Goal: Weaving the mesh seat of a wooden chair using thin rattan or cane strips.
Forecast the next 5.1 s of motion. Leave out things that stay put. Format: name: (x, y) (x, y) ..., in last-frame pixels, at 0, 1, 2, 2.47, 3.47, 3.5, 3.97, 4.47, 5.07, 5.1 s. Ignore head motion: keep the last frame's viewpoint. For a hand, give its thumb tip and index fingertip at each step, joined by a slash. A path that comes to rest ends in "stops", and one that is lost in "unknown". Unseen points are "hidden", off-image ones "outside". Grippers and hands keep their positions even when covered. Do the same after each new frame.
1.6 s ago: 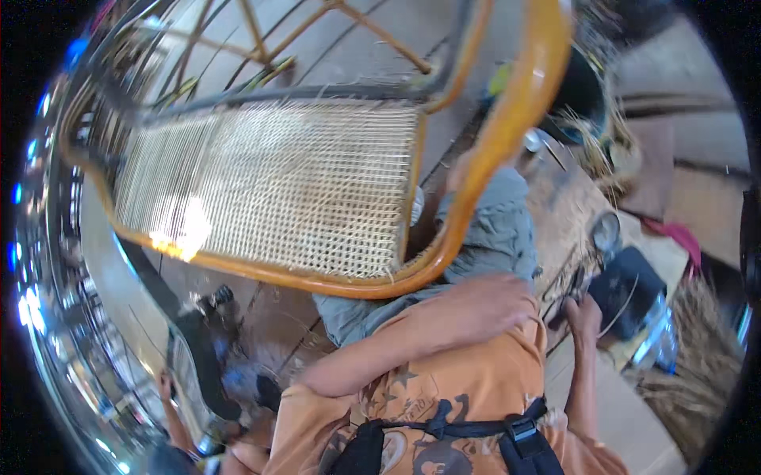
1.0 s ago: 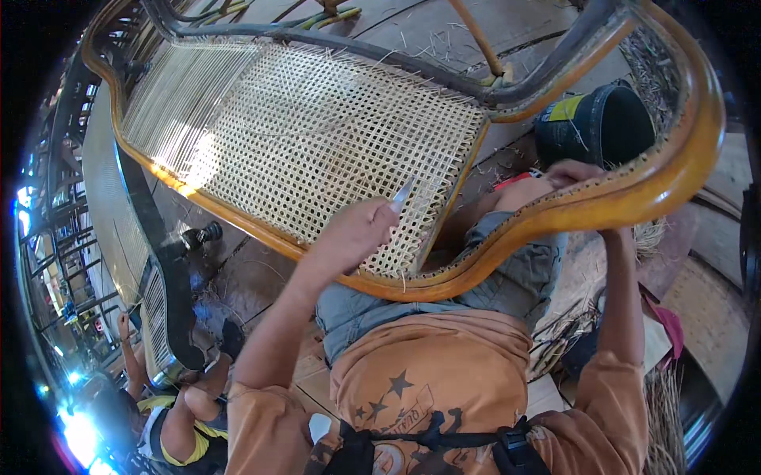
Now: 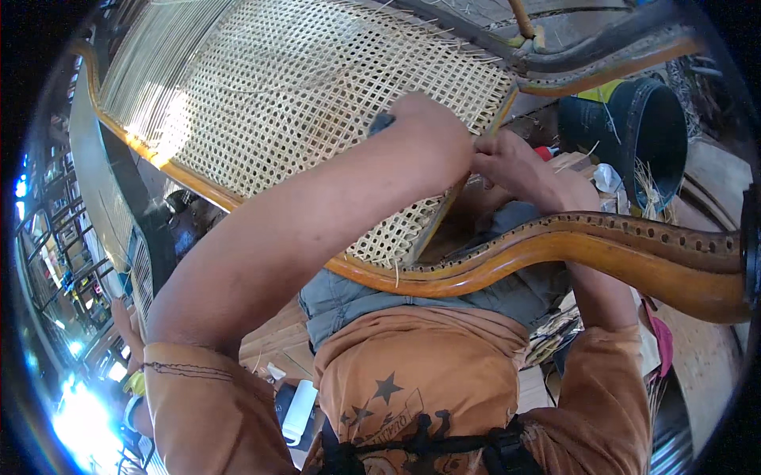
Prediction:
small knife with dark wrapped handle: (388, 123) (297, 122) (358, 116) (381, 99) (356, 137) (355, 137) (350, 138) (359, 144) (335, 138) (339, 139)
left hand: (434, 154)/(427, 152) (352, 148)/(331, 137) (415, 149)/(411, 144) (417, 158)/(416, 160) (427, 159)/(408, 154) (428, 158)/(408, 154) (426, 159)/(407, 154) (424, 160)/(408, 157) (413, 160)/(400, 159) (413, 159)/(402, 158)
right hand: (471, 160)/(476, 170) (476, 140)/(476, 131) (469, 158)/(476, 158) (470, 162)/(470, 154) (463, 162)/(468, 163) (463, 160)/(469, 161) (457, 159)/(465, 160) (463, 167)/(467, 165) stops

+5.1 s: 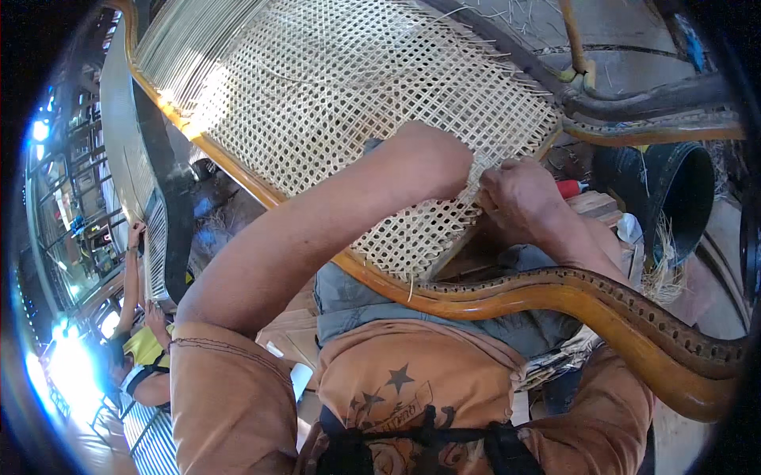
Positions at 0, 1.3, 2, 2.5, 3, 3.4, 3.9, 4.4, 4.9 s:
small knife with dark wrapped handle: (376, 147) (329, 164) (318, 180) (318, 185) (333, 150) (386, 189) (363, 194) (362, 184) (338, 188)
thin cane strip: hidden (485, 181) (526, 193) (496, 184) (523, 180) (512, 185) (511, 176) (504, 181) (501, 187)
left hand: (446, 180)/(435, 176) (379, 177)/(348, 172) (378, 180)/(341, 182) (327, 183)/(298, 194) (350, 141)/(339, 148) (393, 195)/(374, 190) (378, 201)/(358, 200) (380, 198)/(354, 201) (352, 195)/(331, 198)
right hand: (492, 199)/(493, 192) (498, 191)/(495, 171) (547, 200)/(545, 197) (504, 189)/(509, 182) (535, 188)/(532, 183) (528, 204)/(523, 190) (517, 179)/(515, 169) (512, 190)/(510, 180) (515, 197)/(509, 183)

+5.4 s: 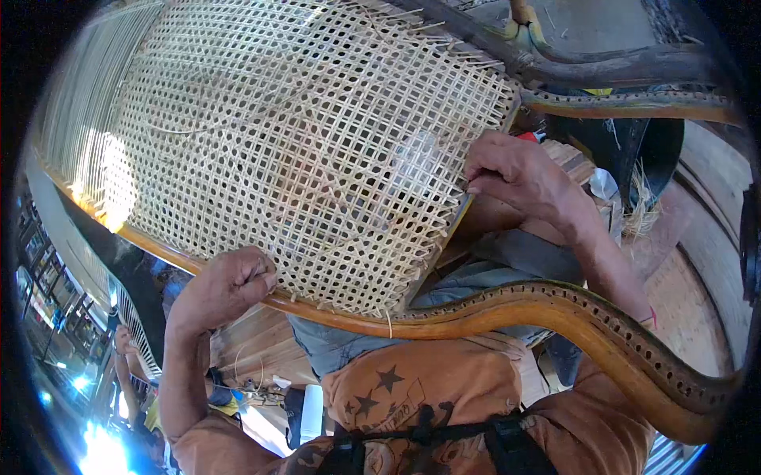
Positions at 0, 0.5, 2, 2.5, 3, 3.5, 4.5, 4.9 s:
small knife with dark wrapped handle: (254, 274) hidden (400, 224) (321, 165) (339, 154) (340, 138) (250, 161) (218, 173)
thin cane strip: (465, 188) (326, 282) hidden hidden hidden hidden (415, 199) (371, 215)
left hand: (271, 281)/(263, 281) (279, 344)/(263, 342) (447, 186)/(439, 198) (391, 185)/(389, 174) (404, 189)/(403, 176) (402, 186)/(413, 170) (381, 195)/(398, 178) (335, 200)/(305, 184)
right hand: (477, 189)/(474, 174) (372, 236)/(362, 217) (419, 248)/(425, 230) (452, 185)/(464, 180) (454, 189)/(466, 183) (452, 194)/(463, 187) (442, 193)/(452, 177) (379, 198)/(387, 175)

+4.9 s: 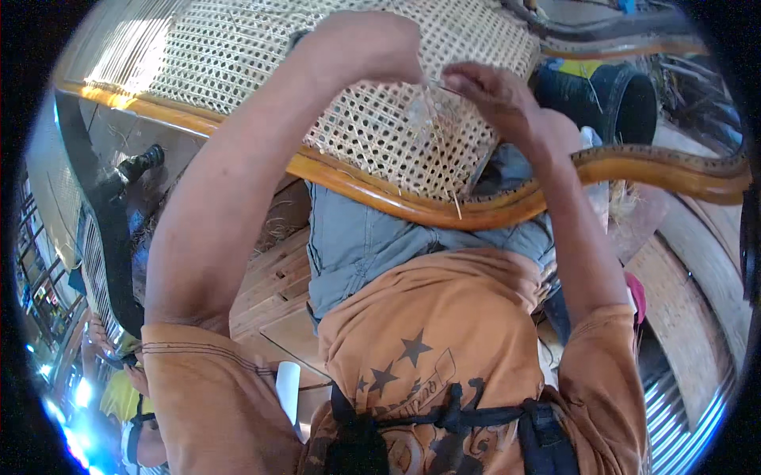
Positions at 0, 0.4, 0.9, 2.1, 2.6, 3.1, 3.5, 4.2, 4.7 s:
small knife with dark wrapped handle: (302, 43) (396, 37) hidden (422, 92) (413, 101) (329, 133) (299, 133) (430, 117) (421, 118)
thin cane strip: (435, 101) (449, 100) (462, 99) (489, 93) (489, 99) (470, 98) (420, 112) (518, 116) (457, 105)
left hand: (409, 81)/(378, 72) (450, 81)/(450, 78) (426, 98)/(432, 95) (424, 104)/(400, 100) (398, 111)/(389, 113) (329, 139)/(310, 143) (312, 145)/(287, 146) (427, 120)/(416, 110) (434, 118)/(407, 128)
right hand: (450, 81)/(449, 76) (478, 96)/(484, 96) (479, 102)/(484, 102) (496, 102)/(506, 98) (499, 104)/(515, 107) (485, 98)/(481, 94) (477, 100)/(476, 94) (541, 95)/(531, 92) (478, 113)/(476, 110)

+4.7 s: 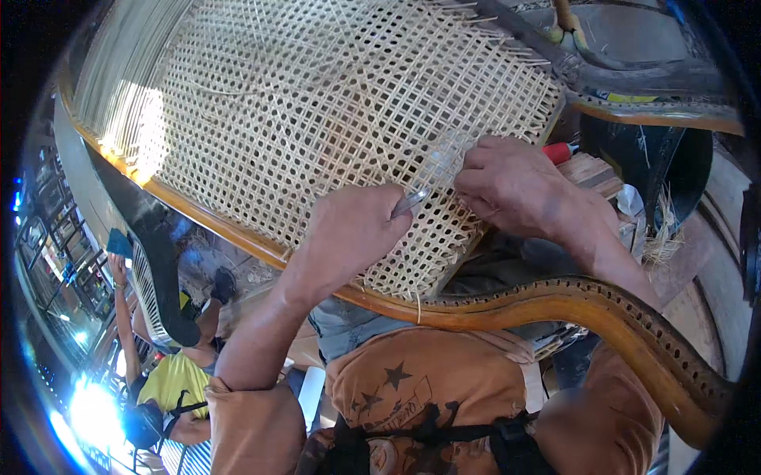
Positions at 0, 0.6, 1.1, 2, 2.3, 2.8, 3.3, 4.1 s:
small knife with dark wrapped handle: (401, 208) (390, 198) (376, 205) (369, 209) (332, 225) (278, 91) (462, 103) (437, 157)
thin cane strip: (449, 185) (443, 186) (520, 178) hidden hidden hidden hidden hidden
long thin cane strip: (232, 93) (232, 93) (232, 93) hidden hidden (306, 82) (549, 128) (554, 171)
left hand: (412, 211)/(387, 216) (399, 209)/(379, 218) (403, 213)/(367, 218) (384, 216)/(362, 221) (336, 231)/(324, 227) (273, 97)/(272, 89) (466, 116)/(449, 101) (462, 177)/(447, 156)
right hand: (474, 197)/(474, 190) (461, 194)/(466, 184) (533, 170)/(534, 161) (497, 177)/(493, 148) (519, 184)/(508, 163) (546, 116)/(535, 116) (512, 136)/(485, 127) (530, 161)/(509, 155)

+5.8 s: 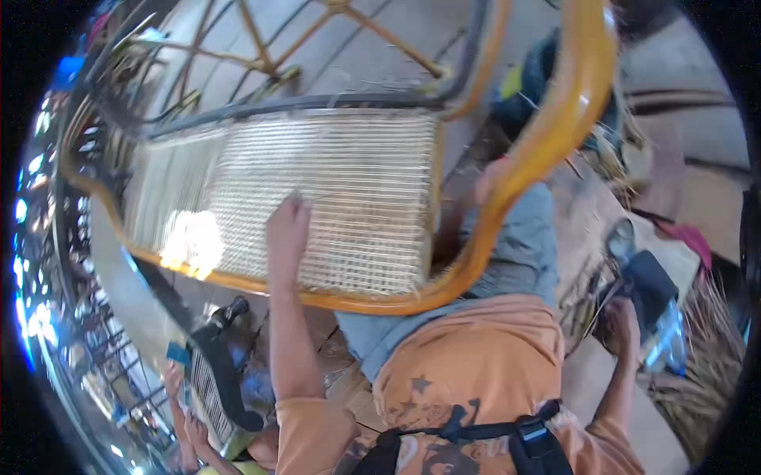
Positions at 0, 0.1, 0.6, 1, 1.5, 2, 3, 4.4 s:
small knife with dark wrapped handle: (296, 199) (305, 187) (340, 195) (342, 204) (336, 233) (282, 259) (268, 297) hidden
long thin cane strip: hidden hidden hidden hidden hidden (389, 174) (353, 229) (561, 253)
left hand: (306, 206)/(302, 205) (310, 189)/(305, 183) (348, 197)/(339, 194) (348, 211)/(341, 207) (345, 245)/(335, 248) (291, 267)/(288, 280) (275, 294)/(275, 298) (495, 295)/(489, 289)
right hand: (609, 301)/(611, 310) (611, 299)/(613, 309) (546, 243)/(543, 252) (404, 257)/(410, 265) (396, 187)/(392, 195) (424, 140)/(423, 139) (445, 139)/(447, 138) (630, 202)/(623, 207)

